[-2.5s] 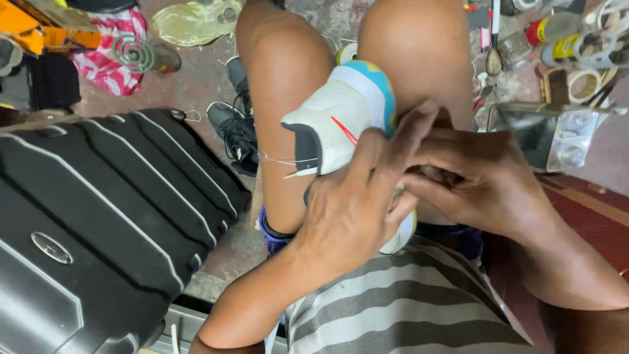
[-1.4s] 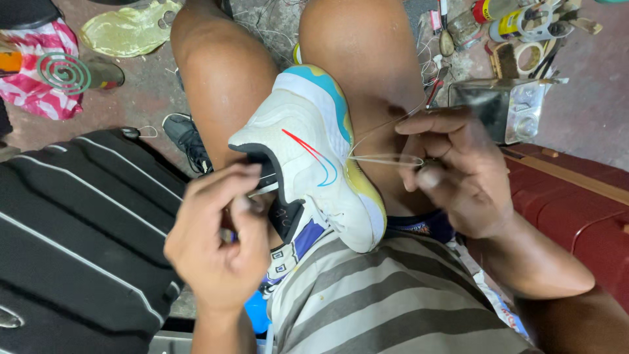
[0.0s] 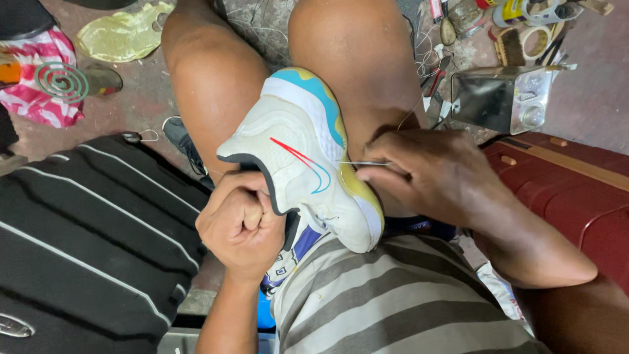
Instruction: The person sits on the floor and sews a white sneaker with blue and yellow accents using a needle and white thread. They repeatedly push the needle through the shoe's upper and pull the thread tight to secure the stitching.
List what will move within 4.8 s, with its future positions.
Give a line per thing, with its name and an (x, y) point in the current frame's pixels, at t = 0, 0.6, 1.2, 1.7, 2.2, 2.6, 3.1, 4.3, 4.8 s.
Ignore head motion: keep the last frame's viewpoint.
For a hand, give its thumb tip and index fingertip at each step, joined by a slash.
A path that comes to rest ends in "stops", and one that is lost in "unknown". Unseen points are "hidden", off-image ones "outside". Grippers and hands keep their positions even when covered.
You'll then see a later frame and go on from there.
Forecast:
white sneaker with blue and yellow sole: (307, 162) (282, 140) (296, 167) (305, 171) (299, 172) (298, 171) (300, 164) (313, 170) (312, 175)
brass-handled stitching awl: (391, 165) (327, 184) (424, 114) (453, 141) (357, 177) (353, 176) (352, 168) (391, 157) (388, 161)
white thread: (356, 163) (367, 106) (368, 146) (382, 129) (382, 129) (382, 129) (382, 129) (240, 198) (253, 215)
left hand: (272, 179)/(255, 213) (294, 193)/(284, 177) (163, 204)/(145, 179) (311, 188)/(310, 172) (303, 193)/(302, 170) (305, 191)/(302, 168) (316, 185)/(314, 178) (222, 245)/(205, 217) (208, 229)/(222, 231)
right hand: (363, 179)/(373, 153) (284, 169)/(295, 165) (415, 81)/(402, 88) (443, 137)/(429, 128) (370, 184)/(351, 168) (368, 184)/(345, 167) (366, 180)/(351, 163) (372, 160)/(369, 155) (361, 167)/(357, 159)

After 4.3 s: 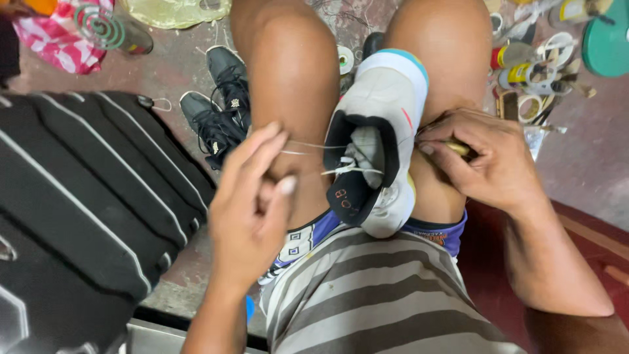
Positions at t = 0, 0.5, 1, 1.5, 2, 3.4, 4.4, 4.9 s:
white sneaker with blue and yellow sole: (378, 143) (384, 143) (390, 141) (386, 135) (378, 134) (409, 118) (410, 114) (413, 99)
brass-handled stitching awl: (452, 148) (454, 147) (435, 149) hidden hidden (458, 160) hidden hidden
white thread: (313, 147) (325, 163) (398, 133) (458, 109) (454, 114) (446, 126) (448, 136) (439, 132)
left hand: (290, 183)/(283, 151) (293, 159)/(301, 166) (354, 142)/(340, 156) (349, 152)/(347, 168) (357, 155)/(336, 160) (438, 177)/(453, 147) (449, 190)/(467, 99) (454, 177)/(461, 81)
right hand: (432, 147)/(432, 141) (426, 149)/(425, 140) (423, 153)/(431, 142) (423, 152)/(426, 139) (422, 153)/(423, 139) (452, 164)/(484, 159) (496, 114)/(501, 101) (507, 146)/(513, 126)

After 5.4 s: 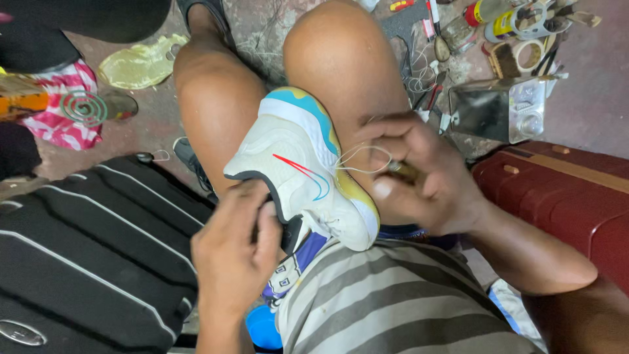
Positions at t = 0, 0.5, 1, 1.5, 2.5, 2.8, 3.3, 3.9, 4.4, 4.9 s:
white sneaker with blue and yellow sole: (300, 169) (330, 164) (354, 157) (352, 160) (303, 169) (308, 167) (296, 163) (283, 162) (309, 170) (311, 170)
brass-handled stitching awl: (397, 169) (377, 172) (395, 172) (387, 174) (401, 180) (375, 168) (349, 170) (312, 197) (473, 91) (364, 176)
white thread: (364, 155) (226, 202) (292, 173) (286, 174) (358, 162) (356, 166) (376, 112) (363, 131) (380, 131) (385, 126)
left hand: (262, 207)/(260, 190) (158, 215)/(163, 233) (133, 194)/(134, 181) (189, 55)/(198, 69) (288, 195)/(280, 173) (287, 187)/(267, 212) (296, 186)/(289, 162) (299, 202)/(292, 183) (254, 222)/(233, 184) (306, 181)/(308, 171)
right hand: (376, 188)/(367, 131) (336, 190)/(354, 138) (362, 186)/(383, 137) (354, 188)/(376, 138) (391, 220)/(383, 132) (356, 192)/(360, 150) (312, 177)/(324, 175) (275, 174)/(286, 170) (473, 95)/(458, 92) (373, 179)/(363, 165)

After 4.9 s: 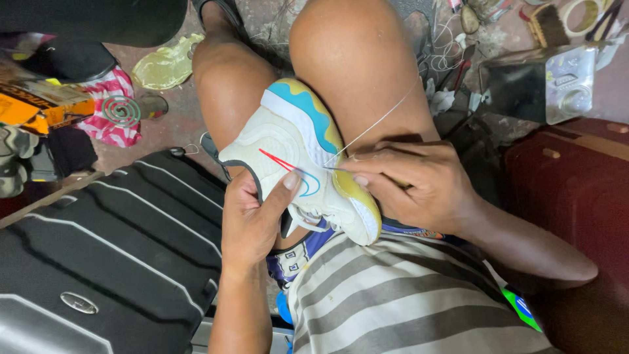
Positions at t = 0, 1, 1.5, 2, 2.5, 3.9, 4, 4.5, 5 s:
white sneaker with blue and yellow sole: (297, 165) (289, 159) (283, 155) (296, 169) (312, 164) (294, 163) (296, 165) (292, 164) (302, 167)
brass-handled stitching awl: (349, 171) (329, 160) (348, 160) (368, 159) (381, 156) (370, 153) (371, 156) (345, 157) (364, 156)
white thread: (378, 120) (378, 120) (378, 120) (378, 120) (266, 187) (374, 108) (376, 110) (382, 105) (391, 107)
left hand: (294, 177)/(298, 166) (302, 176)/(301, 173) (305, 171)/(296, 168) (277, 207)/(268, 185) (241, 209)/(219, 182) (247, 193)/(256, 193) (264, 187)/(261, 197) (300, 186)/(290, 181) (290, 188)/(283, 192)
right hand: (359, 174)/(347, 159) (356, 183)/(339, 154) (342, 177)/(331, 157) (349, 172)/(346, 153) (357, 162)/(349, 151) (341, 169)/(340, 153) (341, 170)/(340, 154) (339, 172)/(341, 154) (326, 174)/(349, 161)

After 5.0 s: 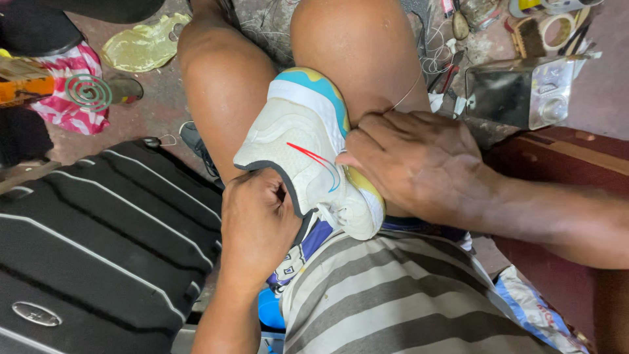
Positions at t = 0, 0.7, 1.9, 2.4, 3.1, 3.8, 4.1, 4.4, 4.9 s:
white sneaker with blue and yellow sole: (313, 157) (303, 155) (293, 143) (288, 142) (305, 160) (304, 160) (300, 160) (303, 163) (303, 157)
brass-handled stitching awl: (379, 147) (406, 146) (360, 180) (381, 171) (415, 158) (374, 163) (376, 165) (401, 154) (401, 148)
white thread: (403, 98) (367, 140) (343, 192) (381, 105) (376, 151) (190, 185) (338, 162) (358, 146) (349, 156)
left hand: (301, 179)/(292, 184) (270, 207)/(259, 201) (369, 195)/(344, 114) (382, 211)/(333, 117) (272, 200)/(266, 187) (106, 188)/(113, 212) (282, 187)/(270, 173) (281, 182)/(274, 185) (283, 184)/(273, 172)
right hand: (342, 164)/(366, 151) (395, 151)/(434, 140) (353, 192)/(355, 176) (570, 33)/(574, 3) (391, 187)/(381, 125) (327, 188)/(341, 126) (347, 203)/(350, 99) (359, 194)/(359, 99) (358, 160)/(375, 157)

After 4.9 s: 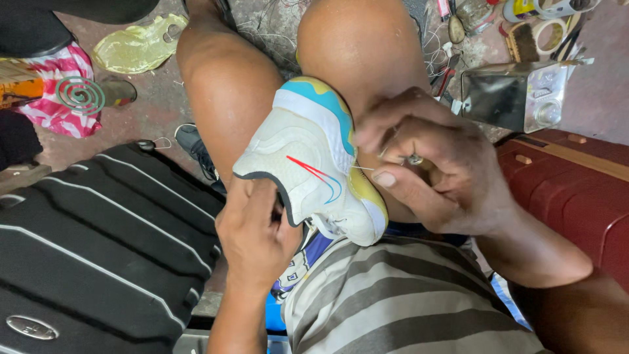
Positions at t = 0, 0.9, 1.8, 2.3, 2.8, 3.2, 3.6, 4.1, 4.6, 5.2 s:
brass-handled stitching awl: (413, 158) hidden (424, 170) (366, 167) (353, 163) (355, 167) (358, 170) (398, 166) (366, 168) hidden
white thread: (362, 167) (376, 132) (413, 126) (413, 126) (413, 126) (413, 126) (413, 126) (269, 233) (340, 178) (412, 123)
left hand: (288, 191)/(279, 179) (210, 200)/(217, 190) (291, 183)/(292, 181) (290, 183)/(293, 181) (310, 184)/(316, 181) (315, 180)/(315, 179) (283, 212)/(282, 183) (216, 232)/(235, 230) (303, 189)/(303, 199) (309, 194)/(296, 205)
right hand: (369, 170)/(386, 167) (403, 102)/(406, 106) (391, 168)/(381, 152) (378, 173)/(360, 158) (379, 188)/(362, 160) (363, 182)/(362, 167) (355, 179)/(360, 163) (363, 176)/(368, 161) (359, 186)/(364, 162) (352, 183)/(363, 171)

